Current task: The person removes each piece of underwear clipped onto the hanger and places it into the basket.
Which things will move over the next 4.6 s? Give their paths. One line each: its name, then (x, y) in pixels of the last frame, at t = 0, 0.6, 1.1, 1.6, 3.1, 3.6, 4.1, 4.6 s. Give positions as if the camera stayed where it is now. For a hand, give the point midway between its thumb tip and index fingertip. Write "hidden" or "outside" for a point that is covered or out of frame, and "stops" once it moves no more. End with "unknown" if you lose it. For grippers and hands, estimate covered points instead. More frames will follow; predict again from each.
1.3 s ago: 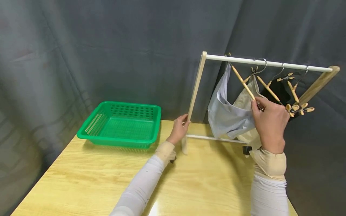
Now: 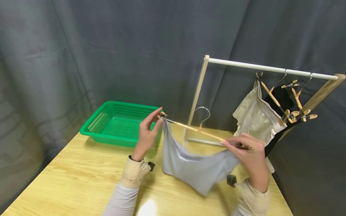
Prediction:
light blue underwear: (197, 170) (186, 157) (186, 159) (188, 160) (175, 159) (178, 161) (186, 164) (188, 164)
wooden clip hanger: (200, 131) (192, 126) (190, 126) (191, 127) (187, 129) (190, 129) stops
right hand: (228, 146) (220, 129) (219, 133) (220, 133) (194, 134) (197, 134) stops

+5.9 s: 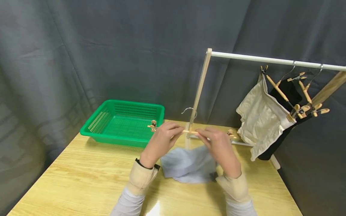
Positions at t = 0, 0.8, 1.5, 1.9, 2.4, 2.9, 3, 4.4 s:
wooden clip hanger: (190, 131) (183, 128) (181, 127) (182, 127) (182, 127) (181, 127) (181, 127) (184, 128)
left hand: (186, 133) (178, 131) (176, 130) (177, 129) (177, 129) (176, 129) (177, 129) (179, 130)
right hand: (199, 135) (229, 124) (220, 124) (220, 127) (220, 128) (220, 128) (220, 128) (221, 124)

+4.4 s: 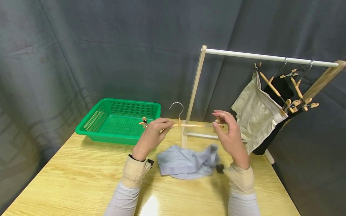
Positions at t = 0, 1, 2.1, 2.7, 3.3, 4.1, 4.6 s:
light blue underwear: (189, 163) (189, 163) (189, 163) (189, 163) (189, 163) (195, 166) (192, 169)
wooden clip hanger: (180, 125) (189, 132) (187, 133) (191, 132) (196, 129) stops
left hand: (175, 127) (184, 133) (185, 135) (189, 133) (191, 148) (191, 166) (186, 169)
right hand: (216, 120) (193, 131) (192, 136) (195, 134) (200, 133) (200, 132) (202, 132)

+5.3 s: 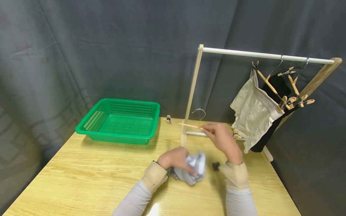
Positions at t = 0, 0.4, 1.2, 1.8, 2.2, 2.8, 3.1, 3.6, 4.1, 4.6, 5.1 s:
light blue underwear: (191, 169) (189, 167) (183, 171) (181, 169) (179, 163) (176, 160) (174, 158) (170, 156) (167, 151) (163, 143) (160, 136)
wooden clip hanger: (200, 127) (199, 127) (198, 128) (198, 128) (204, 127) (210, 127) (213, 127) (217, 125) (220, 123) (226, 123) (229, 118)
left hand: (193, 171) (192, 161) (188, 170) (188, 168) (186, 161) (183, 157) (181, 156) (178, 152) (174, 145) (170, 137) (166, 130)
right hand: (203, 131) (204, 131) (202, 131) (202, 131) (208, 130) (214, 130) (217, 130) (221, 129) (225, 126) (231, 126) (234, 121)

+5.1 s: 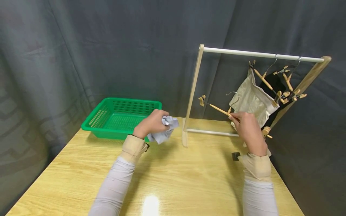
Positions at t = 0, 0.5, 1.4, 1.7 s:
light blue underwear: (164, 130) (159, 126) (145, 122) (142, 120)
wooden clip hanger: (228, 113) (231, 109) (234, 92) (236, 85)
left hand: (169, 126) (163, 122) (150, 117) (146, 116)
right hand: (234, 116) (237, 111) (239, 94) (241, 86)

